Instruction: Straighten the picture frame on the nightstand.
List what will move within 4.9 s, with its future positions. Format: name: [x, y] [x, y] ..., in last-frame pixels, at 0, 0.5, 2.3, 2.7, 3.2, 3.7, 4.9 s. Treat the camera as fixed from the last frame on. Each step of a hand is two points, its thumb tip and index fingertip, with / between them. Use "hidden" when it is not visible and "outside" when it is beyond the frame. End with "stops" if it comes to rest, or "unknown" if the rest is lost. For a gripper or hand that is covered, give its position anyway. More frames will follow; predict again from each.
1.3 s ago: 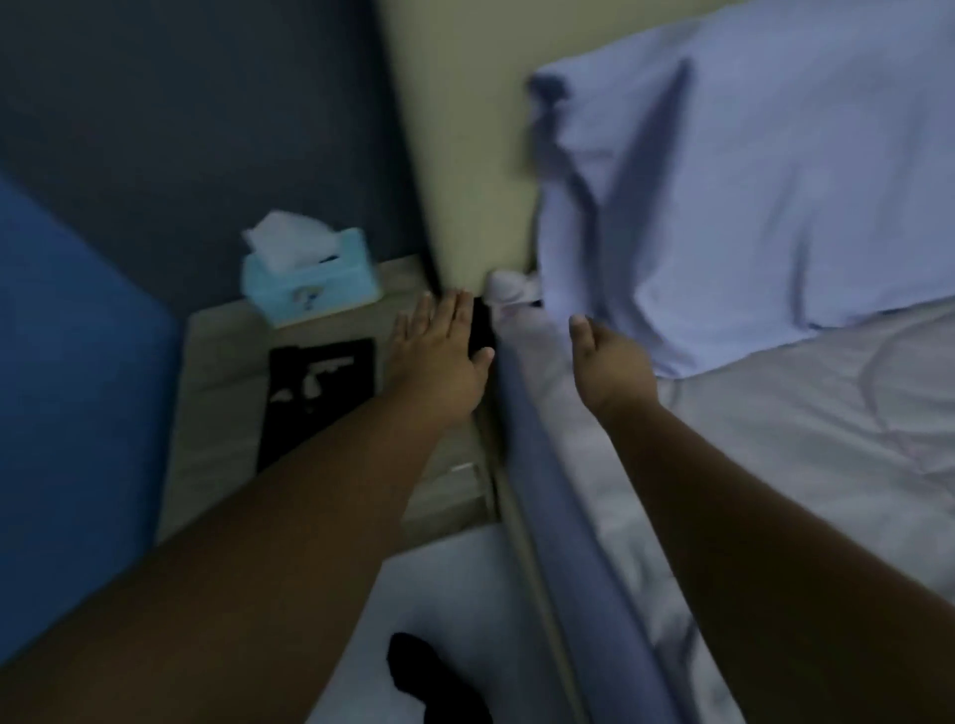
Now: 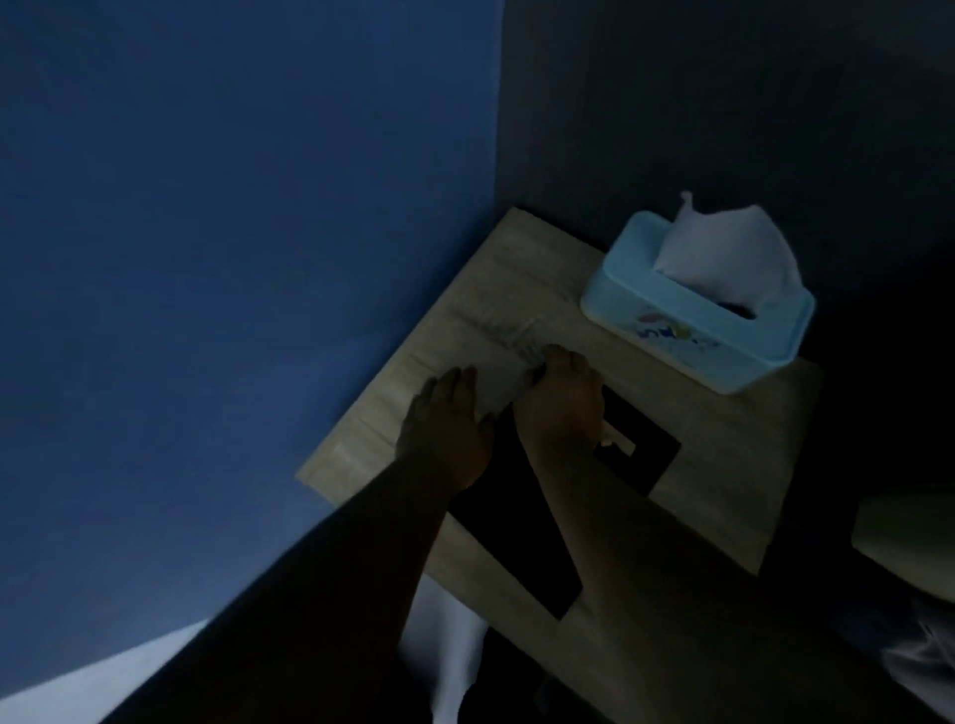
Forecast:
black picture frame with colorful front: [549, 481] [571, 495] [568, 468] [574, 424] [552, 424] [523, 426] [655, 514]
left hand: [495, 411]/[468, 359] [494, 488]/[450, 438] [467, 437]/[475, 443] [622, 462]/[530, 390] [519, 447]/[509, 419] [443, 425]/[415, 367] [708, 516]/[674, 468]
right hand: [534, 373]/[547, 359] [545, 450]/[547, 421] [669, 498]/[649, 494] [632, 462]/[635, 437] [557, 459]/[558, 444] [564, 437]/[574, 388] [686, 455]/[618, 432]

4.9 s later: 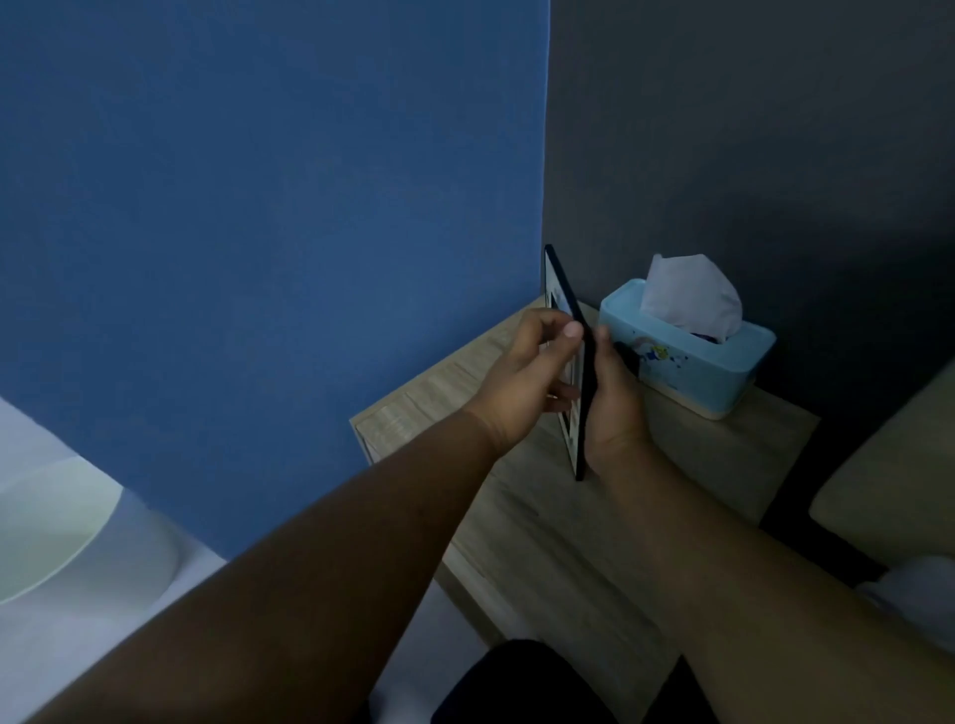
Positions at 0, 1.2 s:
black picture frame with colorful front: [570, 363] [578, 385]
left hand: [582, 322]/[580, 326] [523, 312]/[510, 319]
right hand: [590, 323]/[555, 323] [689, 321]/[627, 318]

